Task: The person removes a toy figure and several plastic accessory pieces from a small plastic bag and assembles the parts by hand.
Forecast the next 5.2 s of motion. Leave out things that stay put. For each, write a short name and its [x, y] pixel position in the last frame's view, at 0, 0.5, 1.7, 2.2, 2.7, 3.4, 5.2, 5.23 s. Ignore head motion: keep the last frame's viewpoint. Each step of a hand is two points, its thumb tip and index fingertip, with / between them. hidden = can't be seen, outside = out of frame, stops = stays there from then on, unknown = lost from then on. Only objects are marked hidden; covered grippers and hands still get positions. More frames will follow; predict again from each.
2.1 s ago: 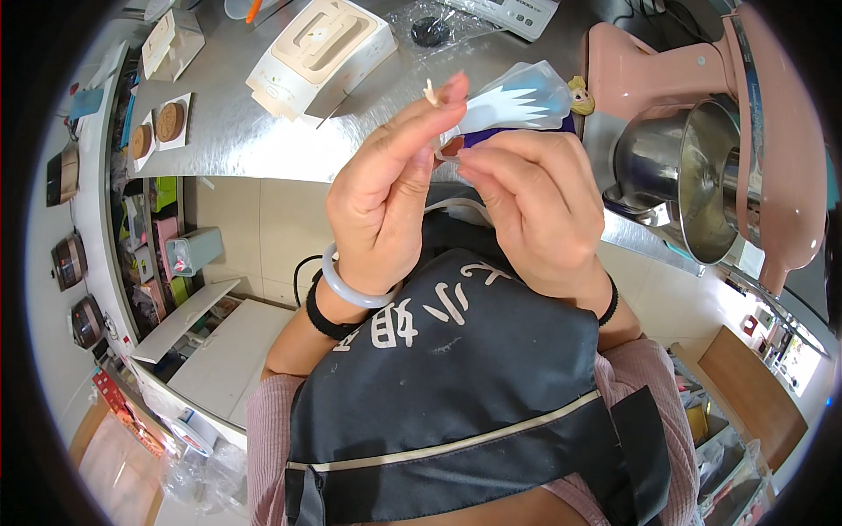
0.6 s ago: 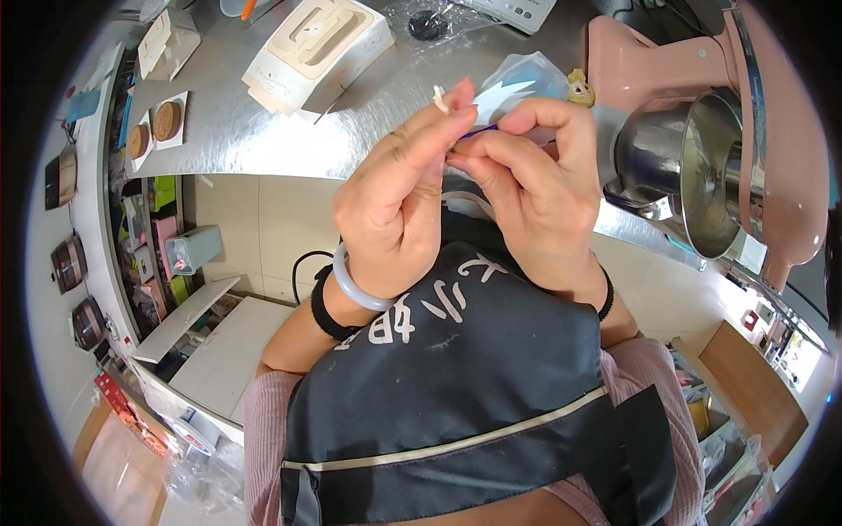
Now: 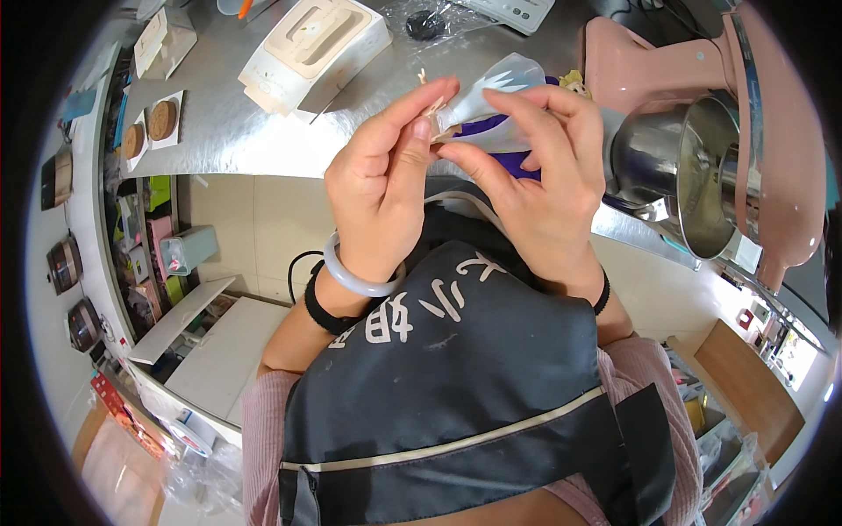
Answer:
headless doll figure in white and blue dress: [471, 103] [476, 134] [428, 132] [415, 170] [442, 224] [445, 219] [454, 200] [453, 200]
translucent plastic cape piece: hidden hidden [446, 108] [446, 108] [461, 99] [489, 200] [508, 208] [507, 208]
left hand: [422, 121]/[440, 90] [435, 125]/[445, 101] [386, 123]/[400, 115] [372, 146]/[388, 133] [421, 179]/[448, 169] [435, 205]/[446, 163] [448, 207]/[460, 181] [448, 206]/[460, 181]
right hand: [461, 148]/[498, 104] [487, 129]/[508, 107] [528, 88]/[507, 95] [479, 106]/[483, 100] [450, 111]/[456, 100] [473, 222]/[474, 187] [460, 219]/[467, 199] [460, 219]/[467, 199]

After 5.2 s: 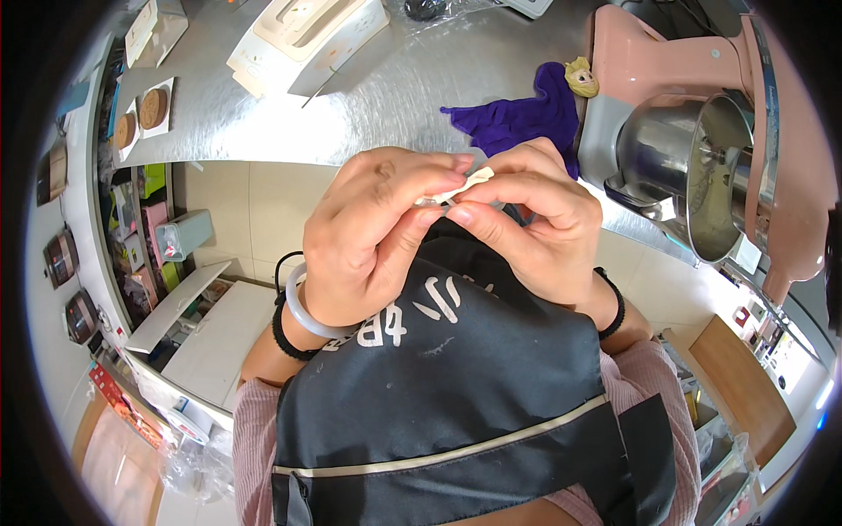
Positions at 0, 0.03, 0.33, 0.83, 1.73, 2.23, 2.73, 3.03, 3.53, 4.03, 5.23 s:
headless doll figure in white and blue dress: [447, 195] [447, 195] [447, 189] [434, 178] [438, 188] [438, 186] [440, 215] [449, 207] [453, 201] [485, 165] [460, 75]
translucent plastic cape piece: [507, 210] [506, 210] [499, 205] [504, 210] [502, 216] [506, 201] [485, 233] [491, 213] [494, 200] [502, 137] hidden
left hand: [441, 202]/[454, 174] [442, 201]/[455, 174] [437, 195]/[456, 168] [421, 183]/[439, 148] [430, 192]/[448, 166] [428, 192]/[445, 170] [432, 185]/[438, 163] [441, 166]/[443, 159] [436, 149]/[446, 148] [421, 124]/[450, 119] [397, 61]/[434, 54]
right hand: [454, 214]/[462, 194] [454, 214]/[462, 194] [455, 206]/[466, 187] [452, 205]/[463, 192] [461, 204]/[472, 187] [456, 211]/[470, 183] [465, 172]/[460, 157] [461, 151]/[454, 147] [467, 141]/[459, 140] [492, 126]/[459, 121] [503, 92]/[465, 53]

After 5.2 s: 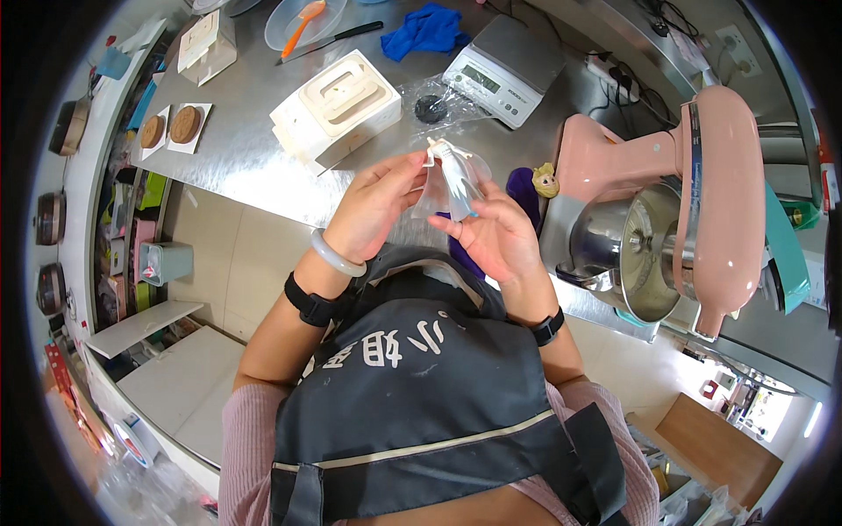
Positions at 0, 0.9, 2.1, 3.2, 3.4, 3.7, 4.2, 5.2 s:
headless doll figure in white and blue dress: [454, 175] [440, 213] [438, 297] [440, 315] [440, 315] [440, 307] [445, 316] [439, 314]
left hand: [414, 158]/[438, 156] [430, 198]/[438, 188] [423, 321]/[430, 307] [425, 333]/[428, 331] [428, 333]/[433, 329] [426, 329]/[433, 323] [431, 337]/[437, 315] [425, 345]/[425, 323]
right hand: [481, 190]/[459, 159] [472, 207]/[470, 177] [448, 335]/[456, 307] [449, 348]/[457, 328] [450, 347]/[457, 330] [451, 342]/[461, 306] [452, 345]/[457, 326] [451, 341]/[460, 311]

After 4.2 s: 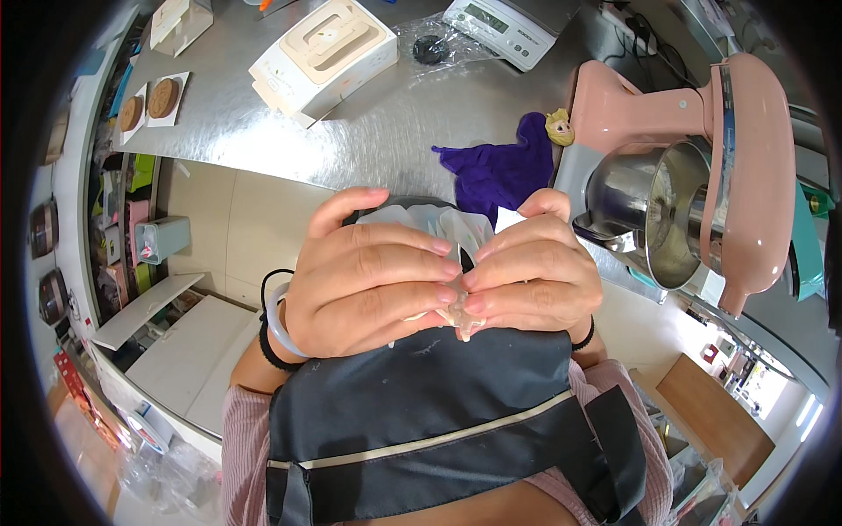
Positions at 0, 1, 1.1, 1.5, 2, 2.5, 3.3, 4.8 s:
headless doll figure in white and blue dress: [458, 289] [450, 288] [451, 285] [436, 297] [429, 300] [427, 283] [420, 232] [457, 283]
left hand: [441, 314]/[449, 290] [435, 322]/[434, 301] [436, 325]/[438, 301] [431, 320]/[432, 294] [431, 318]/[429, 295] [431, 318]/[433, 287] [421, 257]/[426, 196] [448, 284]/[457, 268]
right hand: [465, 322]/[473, 303] [465, 317]/[476, 284] [461, 317]/[472, 285] [446, 318]/[460, 287] [445, 322]/[455, 295] [457, 301]/[453, 264] [445, 273]/[448, 227] [464, 301]/[471, 267]

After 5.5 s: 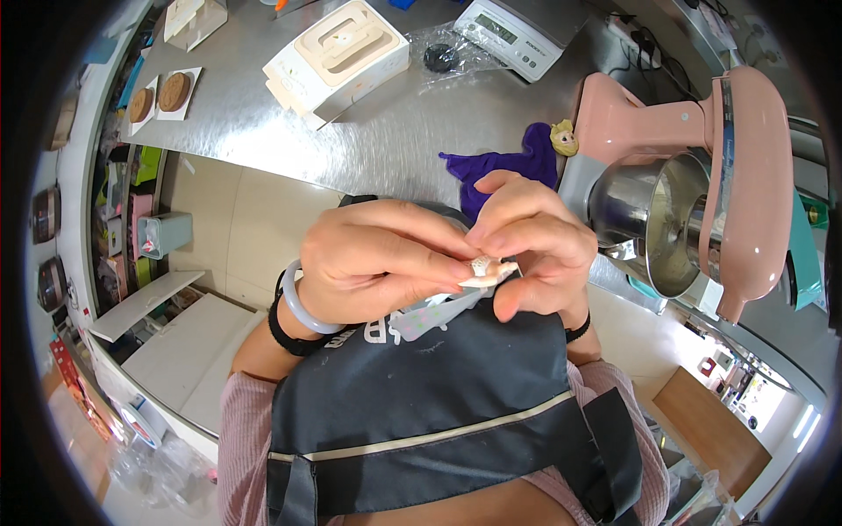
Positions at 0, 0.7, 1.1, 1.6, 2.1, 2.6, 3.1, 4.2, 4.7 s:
headless doll figure in white and blue dress: [476, 274] [416, 186] [419, 183] [417, 195] [417, 205] [417, 203] [416, 196] [426, 186] [414, 205]
translucent plastic cape piece: hidden [451, 203] [450, 193] [458, 208] [460, 208] [461, 208] [459, 193] [393, 131] [369, 143]
left hand: [454, 290]/[464, 273] [391, 169]/[397, 147] [380, 161]/[393, 136] [401, 196]/[419, 143] [409, 213]/[421, 154] [406, 207]/[424, 153] [405, 197]/[420, 145] [415, 194]/[414, 161] [421, 216]/[418, 205]
right hand: [484, 315]/[484, 260] [460, 195]/[466, 141] [465, 197]/[449, 149] [481, 206]/[456, 152] [489, 202]/[469, 161] [488, 196]/[467, 163] [488, 182]/[464, 164] [430, 213]/[454, 183] [425, 252]/[453, 215]

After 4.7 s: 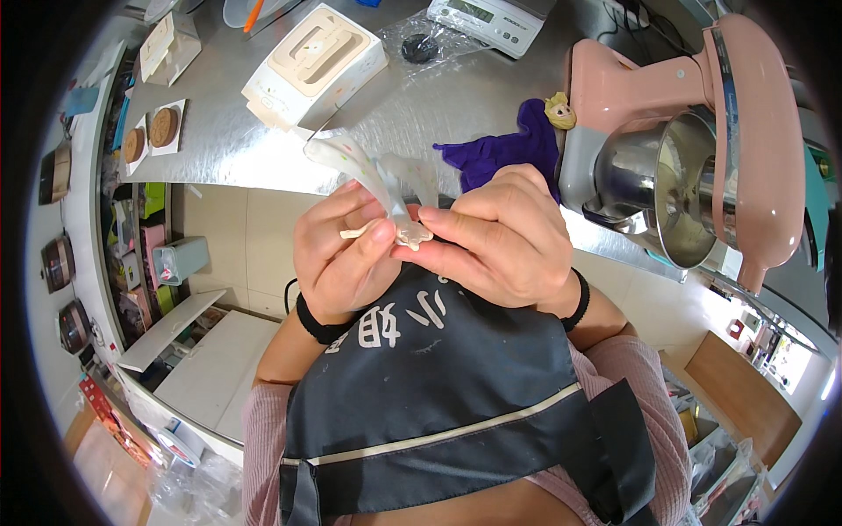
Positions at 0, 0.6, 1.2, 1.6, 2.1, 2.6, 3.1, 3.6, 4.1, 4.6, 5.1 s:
headless doll figure in white and blue dress: [395, 210] [425, 186] [436, 146] [438, 137] [393, 122] [361, 116] [371, 123] [374, 143] [420, 153] [430, 162] [453, 153]
translucent plastic cape piece: [339, 155] [373, 154] [398, 153] [399, 147] [362, 136] [331, 135] [351, 155] [372, 178] [395, 202] [399, 139] [418, 134]
left hand: [409, 218]/[395, 211] [415, 199]/[409, 175] [408, 173]/[413, 136] [409, 162]/[417, 129] [373, 145]/[396, 111] [353, 141]/[363, 108] [379, 157]/[327, 118] [382, 170]/[329, 134] [399, 189]/[372, 168] [414, 184]/[367, 120] [419, 192]/[396, 129]
right hand: [415, 256]/[433, 216] [425, 201]/[441, 166] [459, 138]/[449, 118] [435, 150]/[427, 130] [521, 95]/[492, 98] [492, 126]/[479, 122] [475, 136]/[464, 132] [469, 141]/[457, 138] [469, 153]/[456, 134] [463, 164]/[454, 130] [478, 140]/[473, 123]

